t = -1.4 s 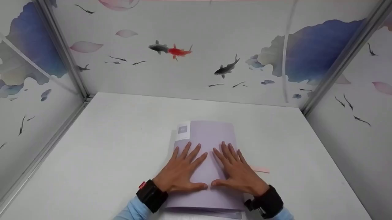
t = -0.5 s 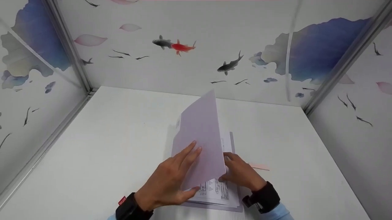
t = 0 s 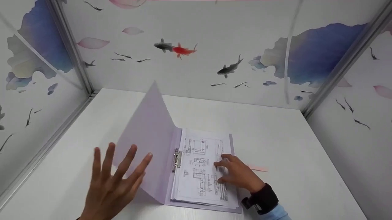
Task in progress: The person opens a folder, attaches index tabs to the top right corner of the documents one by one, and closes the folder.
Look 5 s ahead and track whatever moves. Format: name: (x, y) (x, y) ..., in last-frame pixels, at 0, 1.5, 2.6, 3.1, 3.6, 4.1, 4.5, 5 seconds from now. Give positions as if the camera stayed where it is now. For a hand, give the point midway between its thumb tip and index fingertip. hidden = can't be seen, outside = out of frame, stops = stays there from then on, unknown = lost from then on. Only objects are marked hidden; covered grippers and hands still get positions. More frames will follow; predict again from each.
lilac folder: (156, 153) (145, 160) stops
pink index tab: hidden hidden (255, 167) (261, 166) (273, 164) (263, 154) (243, 147) (229, 134)
left hand: (149, 164) (182, 169) (252, 178) (252, 177) (251, 176) (238, 176) (224, 180) (223, 181)
right hand: (219, 173) (254, 167) (256, 166) (266, 166) (275, 163) (264, 153) (246, 146) (231, 132)

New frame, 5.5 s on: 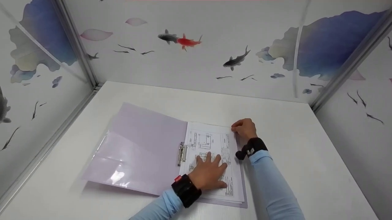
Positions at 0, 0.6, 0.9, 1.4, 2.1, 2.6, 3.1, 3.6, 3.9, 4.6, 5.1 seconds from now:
technical drawing sheet: (211, 154) (211, 154) (211, 154) (211, 154) (211, 154) (212, 157) (212, 153) (181, 142) (171, 147) (160, 152) (160, 151)
pink index tab: (232, 128) (230, 129) (231, 128) (236, 126) (152, 110) stops
left hand: (229, 176) (229, 175) (229, 175) (229, 175) (229, 174) (220, 184) (203, 177) (168, 173) (158, 179) (158, 185) (169, 176)
right hand: (235, 128) (233, 128) (235, 128) (239, 126) (233, 176) (230, 175) (238, 153) (227, 172) stops

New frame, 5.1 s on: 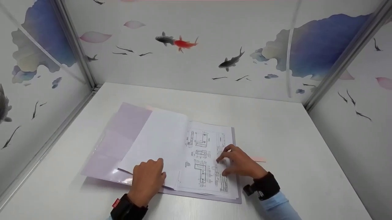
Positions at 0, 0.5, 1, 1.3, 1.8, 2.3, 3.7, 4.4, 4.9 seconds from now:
pink index tab: hidden hidden hidden hidden hidden (258, 157) (263, 160) (268, 154) (262, 153)
left hand: (165, 172) (211, 174) (221, 173) (222, 173) (240, 167) (252, 170) (253, 170) (254, 170) (234, 171)
right hand: (222, 169) (222, 168) (243, 153) (255, 157) (257, 157) (258, 154) (268, 157) (272, 151) (264, 149)

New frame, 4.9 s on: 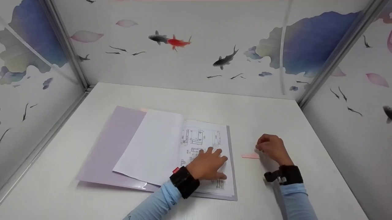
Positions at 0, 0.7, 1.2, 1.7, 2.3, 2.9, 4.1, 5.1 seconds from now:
pink index tab: (257, 150) (229, 137) (218, 126) (218, 125) (218, 126) (219, 126) (221, 127) (226, 129)
left hand: (230, 169) (223, 176) stops
right hand: (259, 146) (236, 134) (227, 125) (226, 126) (226, 126) (228, 126) (229, 127) (232, 131)

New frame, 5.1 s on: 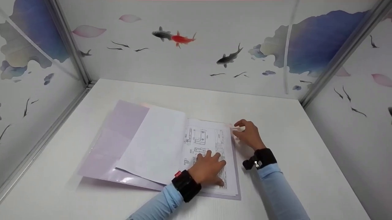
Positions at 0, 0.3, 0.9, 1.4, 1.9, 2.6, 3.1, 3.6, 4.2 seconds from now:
technical drawing sheet: (207, 152) (207, 152) (207, 152) (208, 154) (208, 154) (208, 151) (205, 148) (188, 140) (173, 142)
left hand: (226, 176) (227, 174) (226, 174) (216, 183) (211, 177) (207, 172) (196, 164) (174, 163) (159, 165)
right hand: (236, 130) (229, 153) (226, 167) (225, 165) (225, 163) stops

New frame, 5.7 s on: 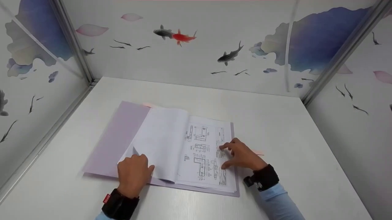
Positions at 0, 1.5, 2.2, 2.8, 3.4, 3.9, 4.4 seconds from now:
left hand: (152, 168) (214, 168) (224, 177) (221, 183) (237, 170) (248, 164) (251, 165)
right hand: (223, 158) (224, 155) (226, 155) (251, 150) (254, 150) (255, 148) (256, 152)

